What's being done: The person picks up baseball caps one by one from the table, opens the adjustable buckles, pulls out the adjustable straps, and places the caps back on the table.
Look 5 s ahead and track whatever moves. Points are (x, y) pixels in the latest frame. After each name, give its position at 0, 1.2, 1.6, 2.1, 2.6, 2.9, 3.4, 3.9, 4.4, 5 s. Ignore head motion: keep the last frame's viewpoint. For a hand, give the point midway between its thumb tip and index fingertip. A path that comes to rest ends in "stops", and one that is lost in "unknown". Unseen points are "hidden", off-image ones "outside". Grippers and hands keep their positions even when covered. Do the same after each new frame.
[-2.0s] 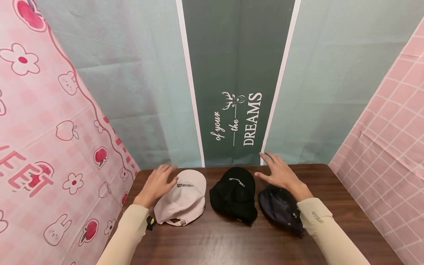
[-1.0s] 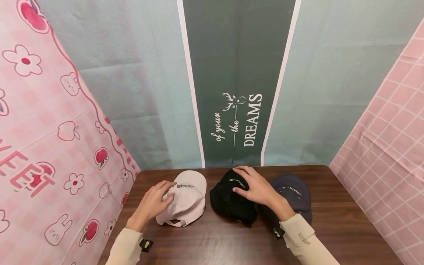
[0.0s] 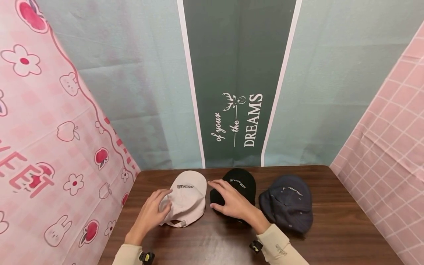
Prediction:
pale pink baseball cap: (185, 199) (185, 198) (186, 199) (186, 200) (187, 202) (189, 202) (189, 199) (191, 197) (194, 192) (192, 187)
left hand: (174, 199) (178, 207) (178, 208) (177, 211) (181, 207) (182, 205) (180, 198) (181, 194) (192, 204) (199, 200)
right hand: (213, 195) (203, 201) (203, 202) (204, 201) (205, 200) (204, 199) (205, 194) (206, 187) (211, 185) (214, 183)

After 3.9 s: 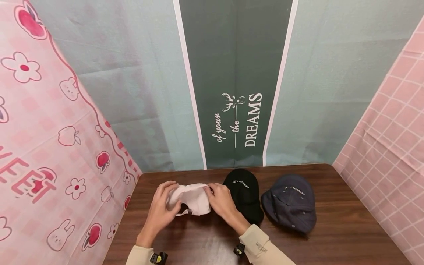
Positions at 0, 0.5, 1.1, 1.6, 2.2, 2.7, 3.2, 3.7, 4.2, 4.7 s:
pale pink baseball cap: (192, 199) (195, 194) (193, 188) (194, 187) (196, 188) (199, 188) (208, 200) (214, 208) (219, 216) (219, 216)
left hand: (182, 195) (193, 205) (200, 201) (195, 194) (198, 188) (202, 183) (206, 180) (212, 182) (218, 185) (218, 183)
right hand: (208, 189) (213, 187) (215, 184) (216, 185) (216, 184) (211, 187) (211, 188) (215, 184) (218, 186) (221, 186)

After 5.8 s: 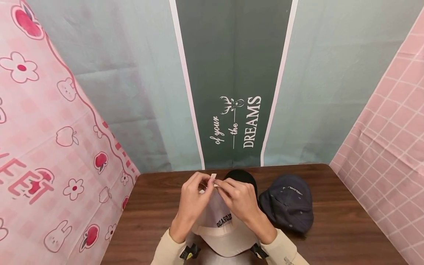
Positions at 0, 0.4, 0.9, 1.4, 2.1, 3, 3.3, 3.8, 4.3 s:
pale pink baseball cap: (219, 217) (221, 218) (222, 221) stops
right hand: (220, 187) (222, 186) (223, 187) (225, 188) (227, 187) (229, 188) (229, 188) (229, 188) (233, 186)

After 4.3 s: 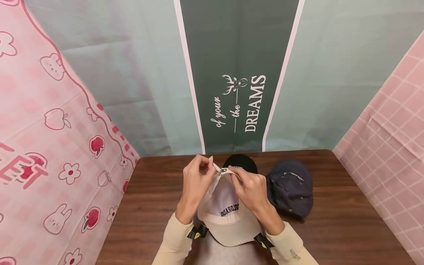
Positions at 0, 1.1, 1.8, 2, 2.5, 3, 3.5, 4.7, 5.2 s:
left hand: (214, 165) (216, 169) (223, 176) (225, 178) (228, 181) (226, 179) (225, 179) (222, 181) (218, 182)

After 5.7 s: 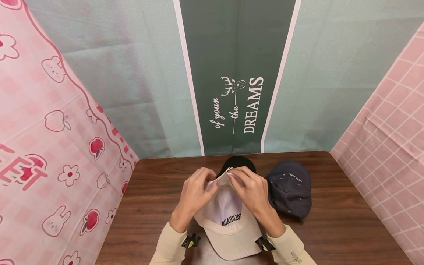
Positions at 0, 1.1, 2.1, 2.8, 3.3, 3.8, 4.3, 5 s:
left hand: (218, 182) (224, 178) (215, 181) (206, 179) (198, 177) (194, 177) (194, 174) (206, 175)
right hand: (233, 176) (232, 176) (236, 174) (238, 173) stops

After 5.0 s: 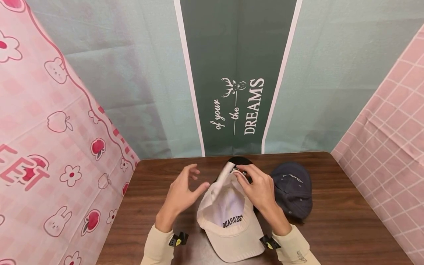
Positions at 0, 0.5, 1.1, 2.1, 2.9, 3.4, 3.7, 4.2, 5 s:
pale pink baseball cap: (229, 216) (230, 216) (228, 216) (220, 209) (209, 198) (204, 190) (202, 187) (194, 182) (188, 172)
left hand: (206, 176) (222, 197) (212, 190) (201, 175) (189, 171) (183, 169) (180, 169) (170, 168) (163, 165)
right hand: (240, 172) (240, 171) (239, 174) (232, 186) (229, 192) (231, 190) (228, 192) (220, 187) (219, 179)

